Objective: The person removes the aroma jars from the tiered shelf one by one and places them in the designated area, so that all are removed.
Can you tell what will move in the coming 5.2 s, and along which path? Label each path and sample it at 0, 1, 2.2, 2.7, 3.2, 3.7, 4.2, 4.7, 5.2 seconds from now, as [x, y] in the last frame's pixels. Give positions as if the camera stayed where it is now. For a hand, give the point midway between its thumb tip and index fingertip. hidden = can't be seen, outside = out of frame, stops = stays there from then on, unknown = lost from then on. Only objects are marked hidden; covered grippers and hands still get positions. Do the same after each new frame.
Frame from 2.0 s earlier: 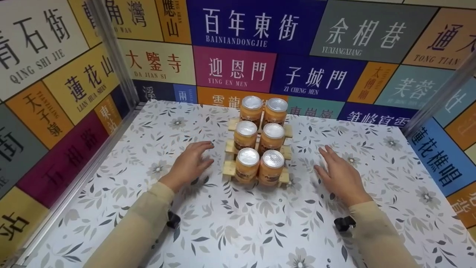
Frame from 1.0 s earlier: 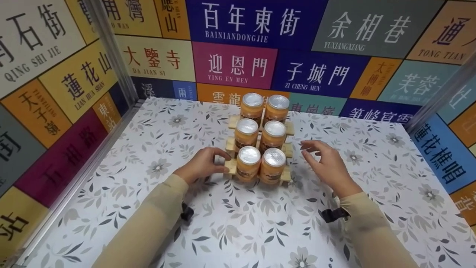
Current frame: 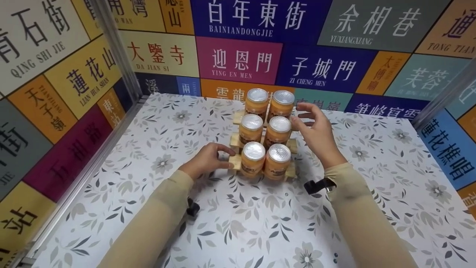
orange can with silver lid: [281, 104] [281, 104] [314, 116] [319, 129] [316, 138] stops
right hand: [298, 107] [289, 96] [325, 104] [329, 119] [325, 128] [326, 132] [326, 129] [319, 120] [302, 110]

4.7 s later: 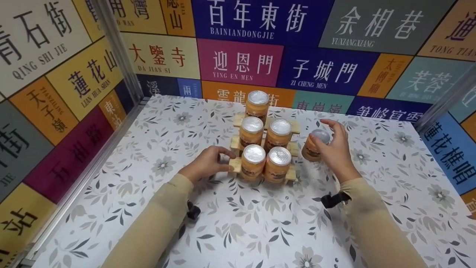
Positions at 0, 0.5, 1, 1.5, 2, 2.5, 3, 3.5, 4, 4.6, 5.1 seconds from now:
orange can with silver lid: [257, 104] [257, 104] [257, 104] [257, 104] [257, 104] [259, 104] [275, 104] [302, 110] [324, 119] [346, 128] [348, 138]
right hand: [320, 123] [302, 113] [283, 105] [271, 101] [262, 96] [265, 96] [281, 94] [308, 97] [332, 106] [356, 115] [357, 125]

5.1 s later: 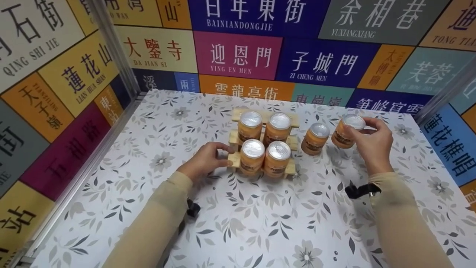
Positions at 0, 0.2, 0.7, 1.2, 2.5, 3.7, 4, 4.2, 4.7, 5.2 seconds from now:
orange can with silver lid: [347, 131] [344, 136] [340, 144] [340, 143] hidden [347, 143] stops
right hand: [357, 118] [354, 123] [350, 131] [350, 131] [326, 128] [291, 122] [289, 122] [287, 121] [284, 120] [291, 118]

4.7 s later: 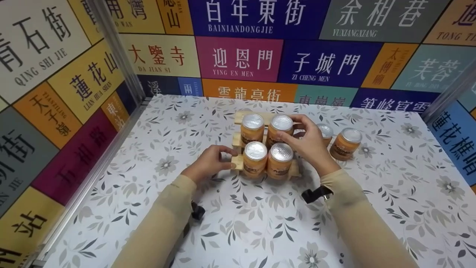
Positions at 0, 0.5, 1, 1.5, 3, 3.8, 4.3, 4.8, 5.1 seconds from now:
orange can with silver lid: [280, 130] [285, 129] [307, 130] [332, 129] [386, 136] [375, 144] [373, 148] stops
right hand: [287, 122] [293, 119] [315, 117] [342, 117] [397, 124] [385, 132] [384, 137] [385, 128] [375, 126]

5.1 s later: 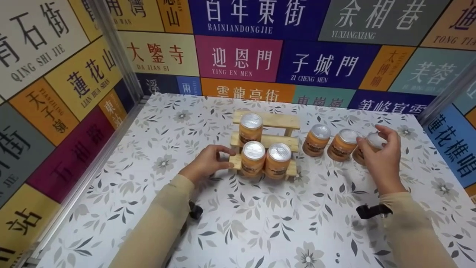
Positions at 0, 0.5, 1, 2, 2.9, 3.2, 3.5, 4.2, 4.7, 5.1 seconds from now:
orange can with silver lid: [251, 128] [251, 128] [251, 128] [251, 128] [251, 128] [250, 128] [250, 128] [266, 123] [285, 122] [302, 128]
right hand: [372, 127] [350, 130] [323, 133] [283, 128] [262, 120] [256, 121] [255, 120] [274, 113] [293, 110] [311, 116]

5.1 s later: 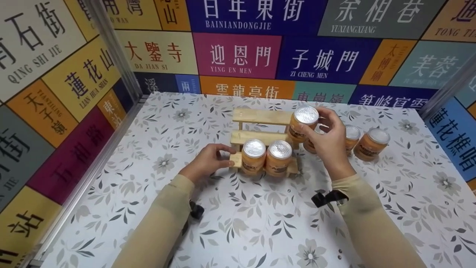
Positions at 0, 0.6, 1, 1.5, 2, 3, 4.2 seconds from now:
orange can with silver lid: [303, 124] [314, 139] [317, 147] [319, 153] stops
right hand: [311, 113] [324, 129] [325, 137] [328, 143] [327, 146] [329, 145] [306, 151]

